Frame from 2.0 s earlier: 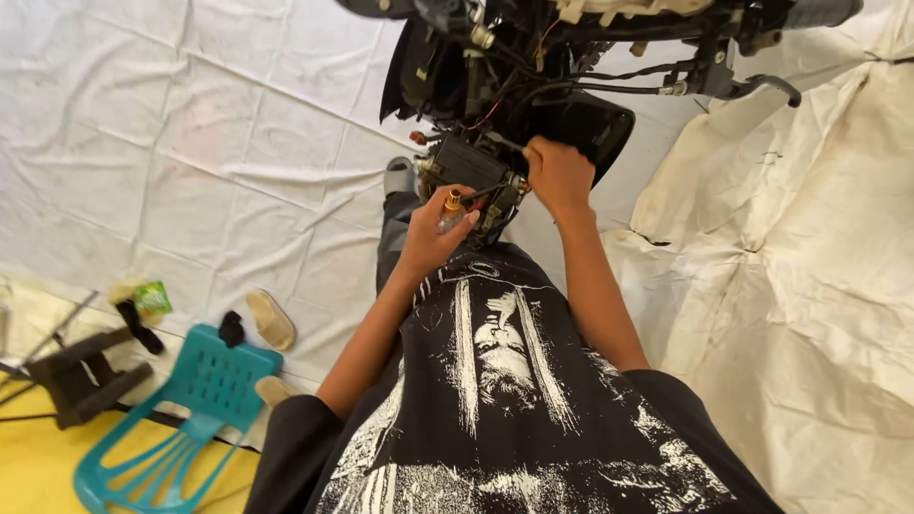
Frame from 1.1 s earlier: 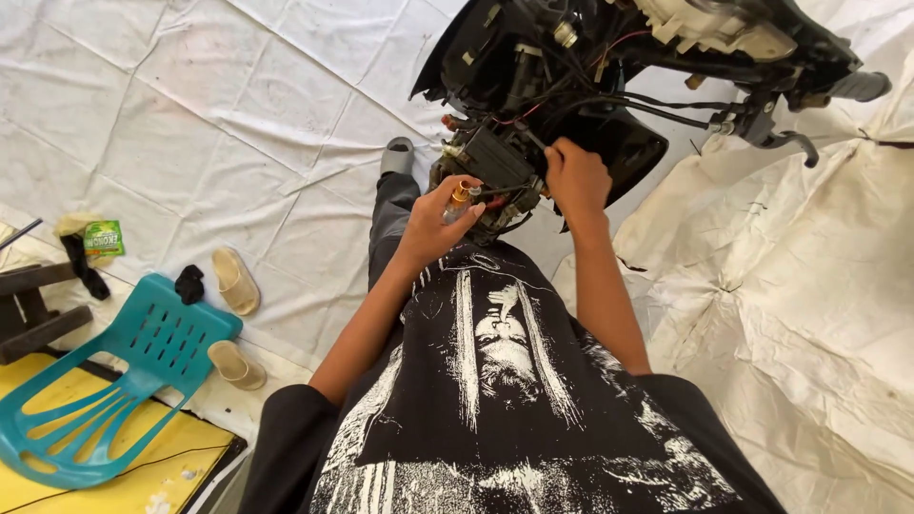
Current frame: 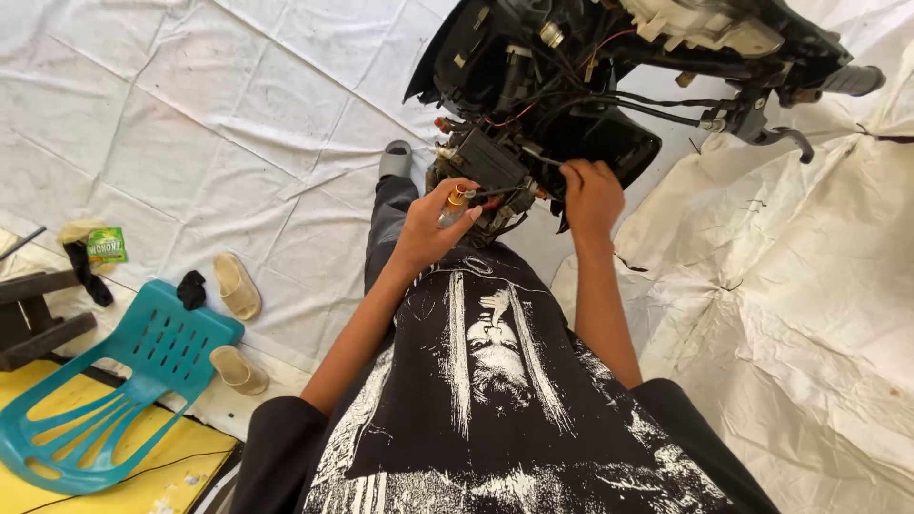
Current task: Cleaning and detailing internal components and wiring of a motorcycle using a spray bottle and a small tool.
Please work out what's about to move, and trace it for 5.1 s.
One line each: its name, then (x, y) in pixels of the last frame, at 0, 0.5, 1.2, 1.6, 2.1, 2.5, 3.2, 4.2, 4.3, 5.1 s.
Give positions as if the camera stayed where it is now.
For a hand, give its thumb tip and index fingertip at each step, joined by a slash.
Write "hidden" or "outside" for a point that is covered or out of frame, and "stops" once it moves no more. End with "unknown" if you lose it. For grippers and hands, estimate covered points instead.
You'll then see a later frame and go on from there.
clear spray bottle with gold top: (453, 210) (468, 209) (447, 212) (451, 213) (447, 207) (432, 167) (422, 129) (485, 121) (481, 122) (387, 125)
small gray toothbrush: (548, 161) (551, 152) (540, 159) (546, 147) (533, 144) (532, 150) (506, 137) (509, 146) stops
left hand: (477, 210)/(476, 187) (493, 214)/(493, 188) (473, 216)/(468, 191) (477, 214)/(473, 191) (474, 211)/(471, 186) (457, 172)/(461, 149) (442, 147)/(447, 103) (492, 133)/(506, 114) (490, 127)/(502, 112) (417, 106)/(419, 77)
right hand: (563, 165)/(567, 171) (564, 151)/(571, 159) (554, 161)/(558, 168) (557, 157)/(558, 163) (546, 155)/(542, 157) (541, 163)/(540, 160) (515, 159)/(509, 143) (515, 169)/(511, 158) (518, 160)/(518, 159) (519, 138)/(538, 126)

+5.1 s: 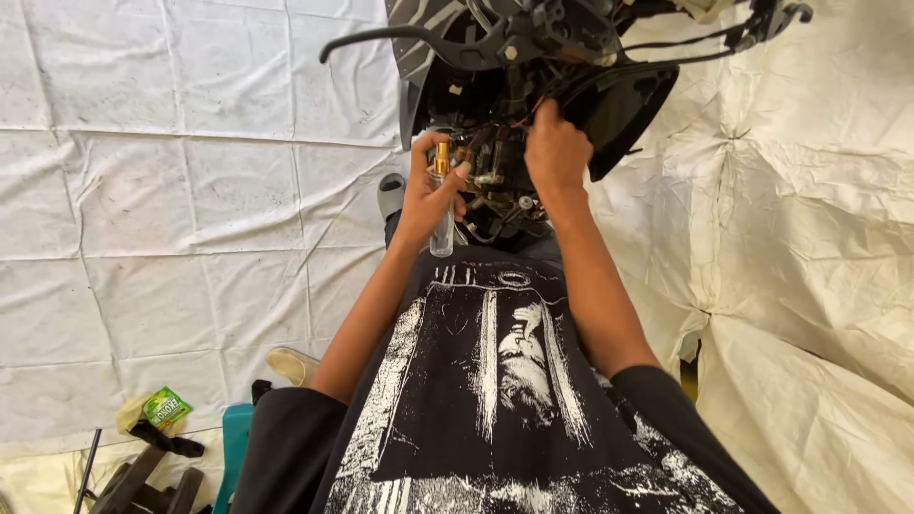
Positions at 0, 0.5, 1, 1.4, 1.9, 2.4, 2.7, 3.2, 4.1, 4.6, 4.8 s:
clear spray bottle with gold top: (441, 197) (473, 205) (478, 202) (496, 199) (551, 222) (566, 258) (578, 225) (565, 163) (573, 157) (545, 224) (537, 239)
small gray toothbrush: (545, 142) (547, 140) (545, 139) (558, 149) (553, 139) (566, 151) (582, 138) hidden hidden hidden hidden
left hand: (461, 166)/(445, 136) (504, 195)/(497, 157) (506, 198)/(501, 163) (525, 199)/(520, 162) (575, 203)/(558, 171) (574, 234)/(550, 212) (594, 203)/(574, 179) (579, 159)/(569, 140) (587, 157)/(581, 137) (557, 195)/(533, 172) (544, 210)/(518, 186)
right hand: (538, 129)/(552, 109) (561, 146)/(562, 150) (562, 144)/(561, 150) (575, 157)/(586, 165) (567, 139)/(565, 142) (591, 149)/(585, 157) (591, 162)/(586, 169) (577, 152)/(572, 163) (571, 151)/(563, 159) (561, 141)/(550, 144) (555, 151)/(552, 150)

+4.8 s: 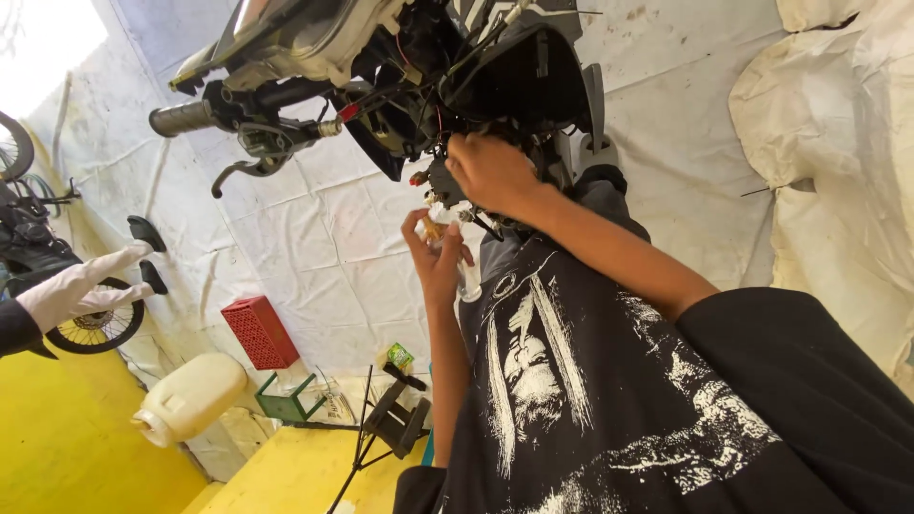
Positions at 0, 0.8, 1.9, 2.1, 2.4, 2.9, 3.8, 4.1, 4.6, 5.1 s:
clear spray bottle with gold top: (450, 251) (446, 275) (448, 271) (450, 271) (453, 273) (450, 253) (456, 152) (458, 147) (437, 225) (446, 280)
small gray toothbrush: hidden hidden (465, 137) (459, 142) hidden hidden (484, 133) (481, 137) hidden hidden
left hand: (450, 224)/(420, 208) (439, 246)/(408, 232) (443, 243)/(411, 228) (444, 243)/(411, 228) (447, 245)/(416, 229) (450, 226)/(418, 208) (468, 168)/(471, 136) (464, 162)/(471, 127) (444, 194)/(410, 174) (443, 252)/(410, 243)
right hand: (452, 162)/(461, 158) (453, 153)/(457, 146) (439, 170)/(441, 165) (433, 184)/(433, 176) (449, 170)/(447, 157) (448, 165)/(446, 153) (470, 173)/(461, 159) (470, 176)/(463, 163) (466, 155)/(464, 142) (451, 160)/(451, 144)

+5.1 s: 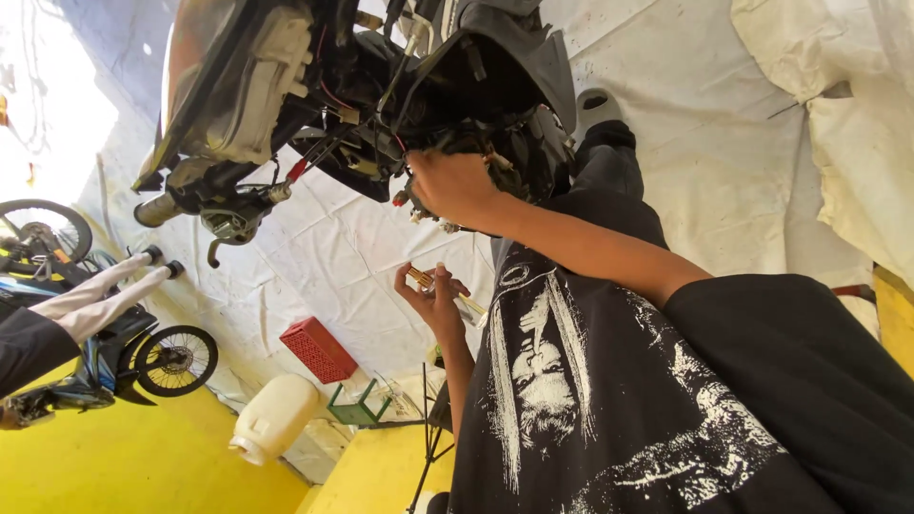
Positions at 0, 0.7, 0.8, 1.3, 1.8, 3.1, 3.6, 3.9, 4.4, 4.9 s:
clear spray bottle with gold top: (446, 294) (455, 293) (456, 296) (454, 280) (442, 261) (450, 234) (455, 224) (456, 236) (447, 245) (436, 266)
small gray toothbrush: hidden hidden hidden hidden hidden (458, 161) (453, 163) (455, 159) (462, 168) (438, 187)
left hand: (436, 267)/(403, 265) (446, 270)/(413, 271) (447, 272)/(413, 272) (474, 259)/(443, 256) (459, 243)/(427, 231) (454, 199)/(428, 184) (455, 187)/(431, 172) (457, 200)/(433, 187) (447, 211)/(420, 198) (434, 232)/(406, 224)
right hand: (421, 177)/(417, 160) (452, 177)/(447, 174) (471, 162)/(456, 166) (456, 177)/(456, 179) (454, 178)/(455, 169) (477, 186)/(463, 180) (471, 181)/(468, 180) (475, 174)/(465, 171) (486, 189)/(475, 183) (462, 209)/(451, 204)

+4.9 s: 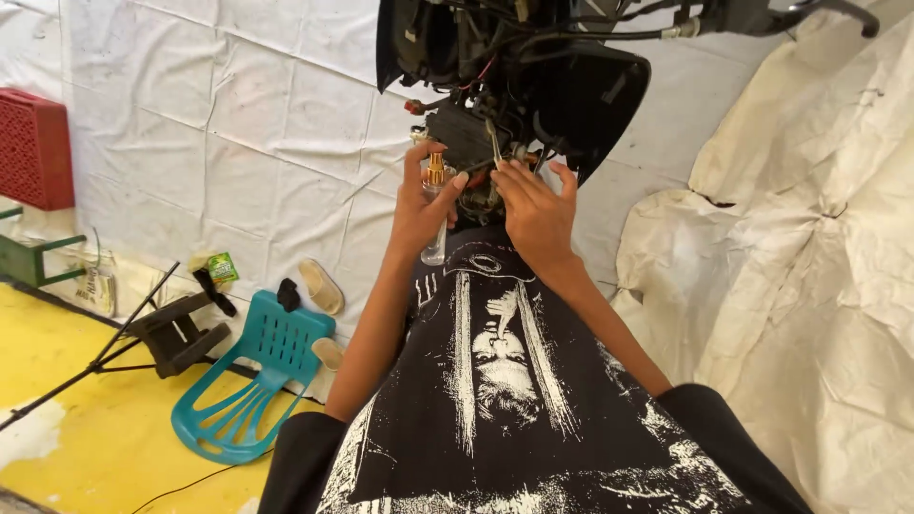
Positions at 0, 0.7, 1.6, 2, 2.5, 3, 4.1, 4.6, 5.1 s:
clear spray bottle with gold top: (434, 204) (425, 205) (394, 208) (379, 193) (344, 134) (322, 86) (210, 70) hidden hidden
small gray toothbrush: (496, 147) (490, 135) (467, 126) (454, 119) (432, 105) (426, 194) (418, 238) (346, 118) (320, 35)
left hand: (463, 177)/(442, 147) (450, 177)/(434, 151) (410, 173)/(386, 146) (402, 172)/(384, 145) (357, 137)/(353, 101) (334, 90)/(351, 81) (181, 16)/(231, 85) (150, 15)/(176, 66) (159, 18)/(184, 60)
right hand: (496, 182)/(490, 169) (518, 156)/(496, 148) (494, 148)/(479, 146) (476, 135)/(463, 141) (430, 136)/(434, 127) (418, 233)/(417, 213) (423, 274)/(422, 260) (328, 139)/(336, 128) (316, 83)/(326, 65)

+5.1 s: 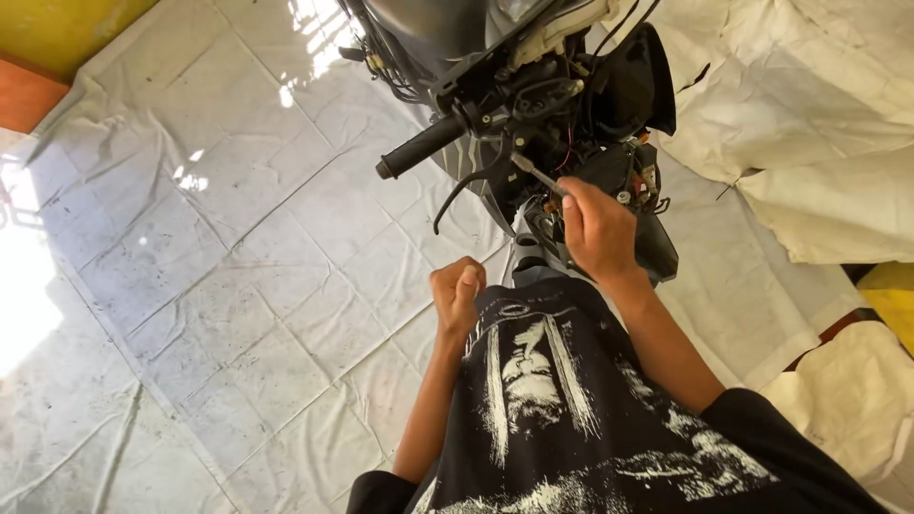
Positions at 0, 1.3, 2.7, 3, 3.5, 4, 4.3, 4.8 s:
clear spray bottle with gold top: hidden (444, 290) (425, 353) (431, 360) (432, 363) stops
small gray toothbrush: (543, 177) (501, 153) (527, 167) (521, 166) (521, 170) (453, 215) (451, 222) (495, 198)
left hand: (474, 268)/(482, 293) (403, 262)/(445, 277) (411, 321)/(439, 345) (417, 330)/(446, 351) (415, 338)/(444, 353) (407, 341)/(441, 355) (422, 341)/(451, 356) (403, 338)/(442, 351)
right hand: (568, 197)/(560, 186) (527, 174)/(528, 187) (548, 197)/(536, 174) (540, 202)/(529, 179) (542, 203)/(531, 181) (482, 241)/(465, 223) (481, 241)/(464, 228) (529, 217)/(511, 205)

